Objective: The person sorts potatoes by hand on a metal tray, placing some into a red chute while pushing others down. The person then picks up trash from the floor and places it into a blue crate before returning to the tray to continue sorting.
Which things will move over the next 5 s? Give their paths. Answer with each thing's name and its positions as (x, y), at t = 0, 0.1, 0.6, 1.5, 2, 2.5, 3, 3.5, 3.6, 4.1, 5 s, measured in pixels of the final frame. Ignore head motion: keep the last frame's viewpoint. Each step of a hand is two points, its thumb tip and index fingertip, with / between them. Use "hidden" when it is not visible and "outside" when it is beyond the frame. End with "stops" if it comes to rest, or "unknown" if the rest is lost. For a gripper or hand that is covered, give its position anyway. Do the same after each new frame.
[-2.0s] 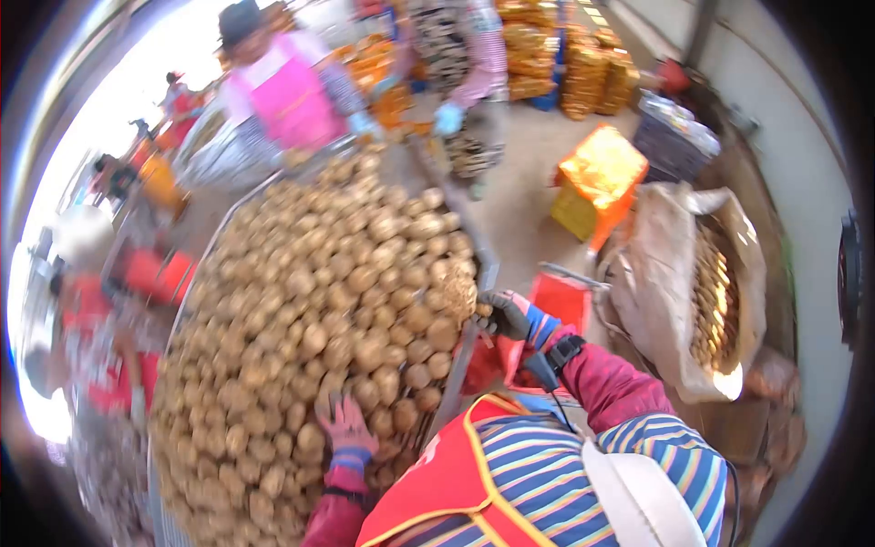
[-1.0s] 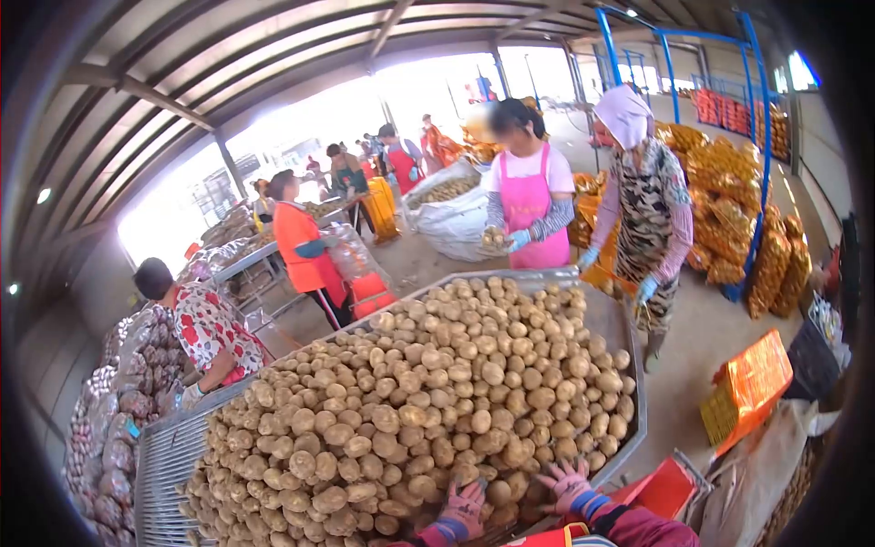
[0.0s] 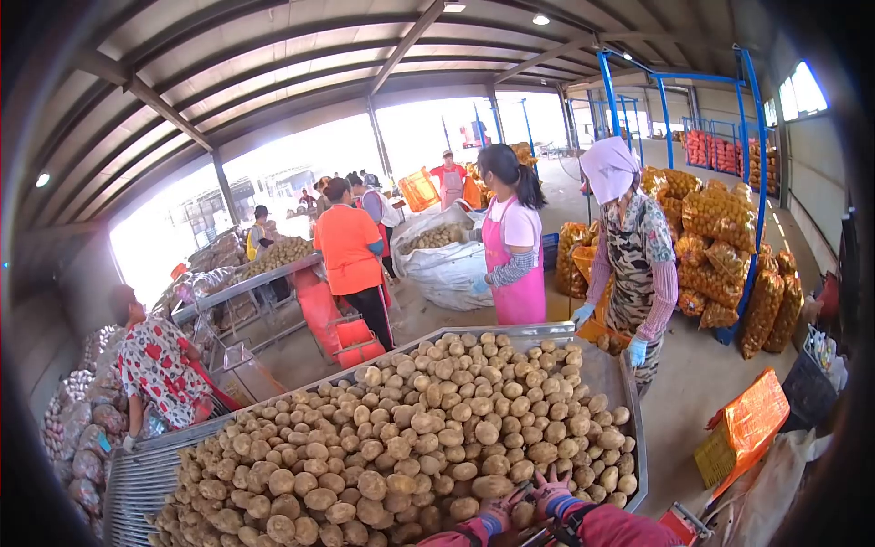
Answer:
left hand: (523, 522)/(527, 487) (526, 519)/(529, 485) (494, 519)/(476, 481) (504, 513)/(496, 456) (519, 507)/(499, 458) (520, 537)/(514, 498) (440, 524)/(415, 492) outside outside outside/(506, 536) outside/(494, 544)
right hand: (531, 518)/(529, 491) (534, 516)/(532, 491) (566, 534)/(574, 506) stops

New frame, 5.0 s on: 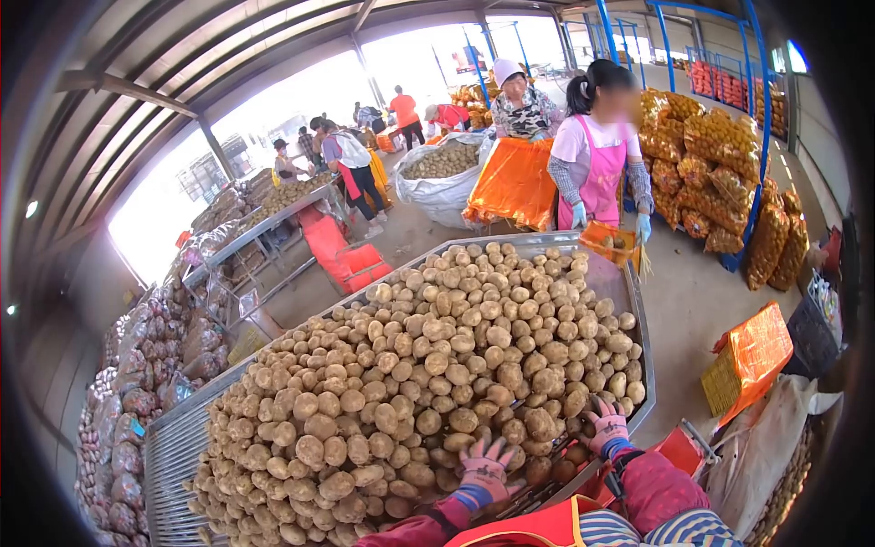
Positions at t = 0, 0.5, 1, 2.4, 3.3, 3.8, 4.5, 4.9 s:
left hand: (517, 486)/(509, 450) (497, 468)/(482, 424) (525, 467)/(509, 428) (379, 522)/(323, 517) (426, 540)/(396, 521) outside outside outside
right hand: (576, 439)/(584, 413) (577, 436)/(587, 413) (580, 437)/(585, 411) (313, 488)/(290, 463) (453, 417)/(436, 398) outside/(360, 543) (476, 462)/(456, 446) (464, 540)/outside

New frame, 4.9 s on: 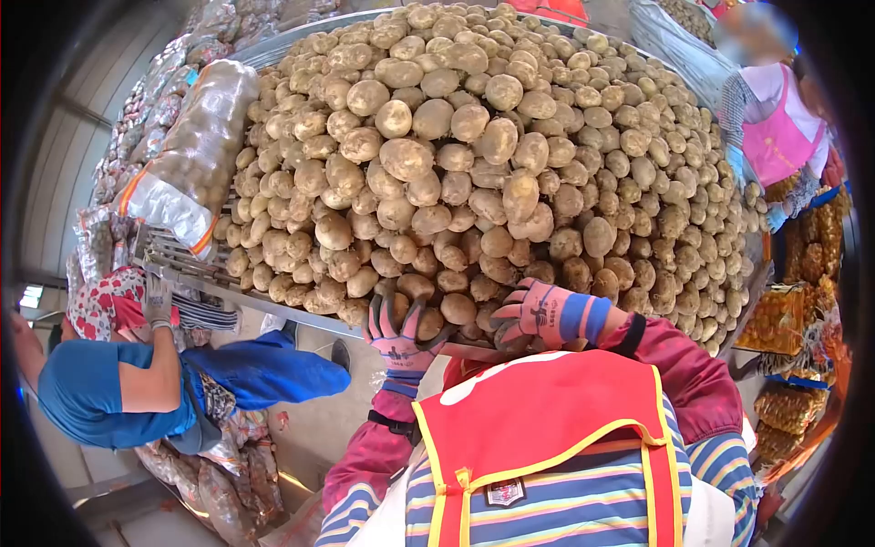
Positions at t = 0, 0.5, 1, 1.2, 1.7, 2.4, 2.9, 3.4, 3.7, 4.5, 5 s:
pair of brown potatoes: (414, 315) (426, 319) (453, 323) (515, 299) (565, 278) hidden hidden hidden hidden hidden hidden
oval brown potato: (511, 332) (521, 325) (655, 240) (677, 226) hidden hidden hidden hidden hidden hidden hidden
left hand: (451, 333)/(420, 301) (459, 327)/(439, 308) (485, 333)/(466, 312) (530, 321)/(527, 293) (579, 307)/(582, 274) (640, 275)/(669, 248) (670, 236)/(700, 223) (704, 215)/(726, 200) (700, 209)/(717, 190) (639, 260)/(660, 271) (573, 318)/(602, 330)
right hand: (533, 344)/(504, 339) (549, 343)/(526, 305) (640, 265)/(656, 225) (608, 328)/(598, 298) (564, 343)/(553, 311) (660, 313)/(680, 300) (702, 253)/(716, 240) (727, 241)/(738, 219) (736, 276)/(749, 263) (653, 303)/(651, 278) (615, 356)/(616, 333)

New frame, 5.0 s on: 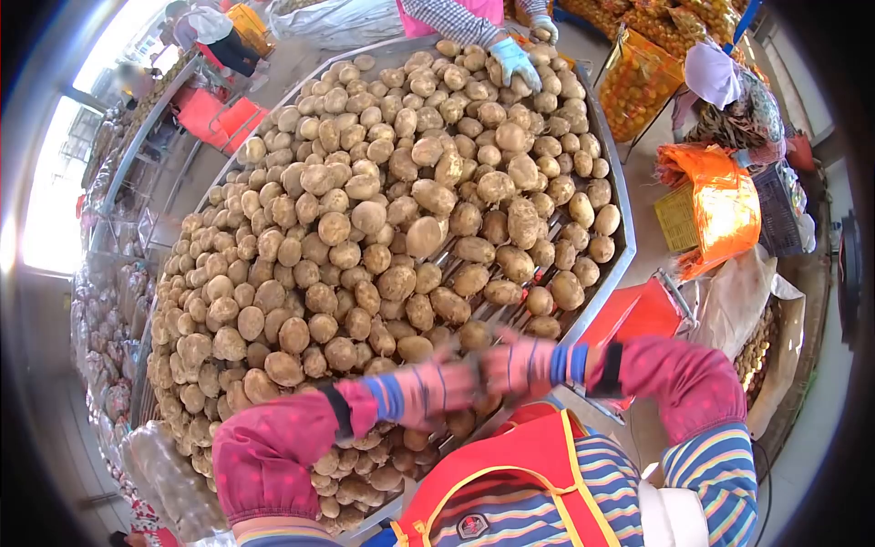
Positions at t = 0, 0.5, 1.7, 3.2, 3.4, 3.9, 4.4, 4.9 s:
left hand: (435, 424)/(471, 398) (458, 337)/(474, 329) (473, 284)/(480, 227) (468, 379)/(458, 336) (430, 406)/(403, 367) (400, 410)/(356, 381) (393, 351)/(340, 322) (457, 372)/(418, 321)
right hand: (511, 391)/(486, 382) (512, 340)/(481, 338) (513, 276)/(502, 224) (492, 326)/(503, 275) (482, 389)/(458, 357) (513, 309)/(486, 288) (529, 337)/(524, 302) (536, 326)/(533, 290)

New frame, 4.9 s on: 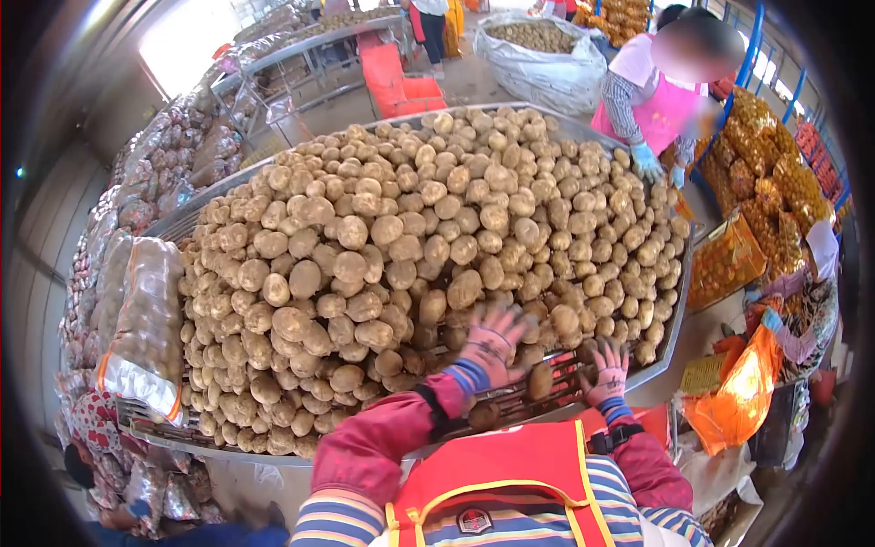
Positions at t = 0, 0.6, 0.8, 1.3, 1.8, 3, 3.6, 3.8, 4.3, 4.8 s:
small round potato: hidden hidden hidden hidden hidden (501, 237) (557, 278) hidden hidden hidden
left hand: (519, 367)/(519, 312) (510, 305)/(488, 260) (540, 321)/(538, 272) (528, 289)/(514, 237) (549, 216)/(542, 180) (506, 253)/(512, 229) (552, 307)/(556, 268) (564, 333)/(580, 288) (610, 278)/(620, 243) (506, 385)/(545, 372)
right hand: (579, 376)/(593, 347) (581, 374)/(598, 341) (581, 375)/(599, 341) (581, 375)/(600, 342) (580, 379)/(598, 342) (582, 376)/(600, 345) (577, 364)/(608, 334) (585, 350)/(608, 315) (613, 290)/(626, 259) (564, 396)/(560, 357)

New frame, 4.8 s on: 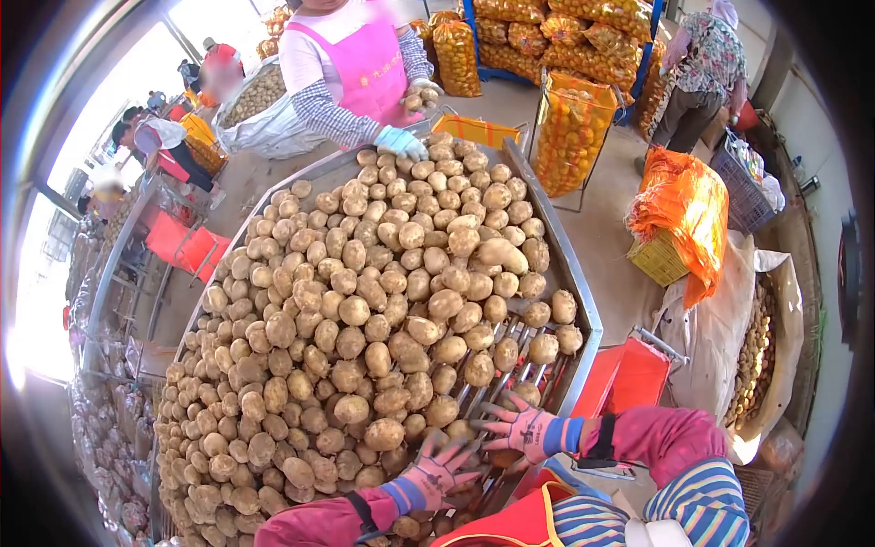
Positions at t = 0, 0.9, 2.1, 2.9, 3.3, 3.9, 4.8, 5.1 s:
left hand: (455, 501)/(479, 460) (441, 422)/(449, 380) (452, 546)/(421, 523) (346, 476)/(289, 465) (413, 507)/(368, 480) (333, 532)/(301, 519) (400, 489)/(361, 470) (442, 484)/(421, 454)
right hand: (515, 466)/(479, 439) (495, 394)/(465, 376) (433, 492)/(403, 471) (509, 442)/(496, 420) (509, 440)/(497, 418) (509, 446)/(497, 423) (503, 445)/(499, 418) (473, 477)/(463, 453)

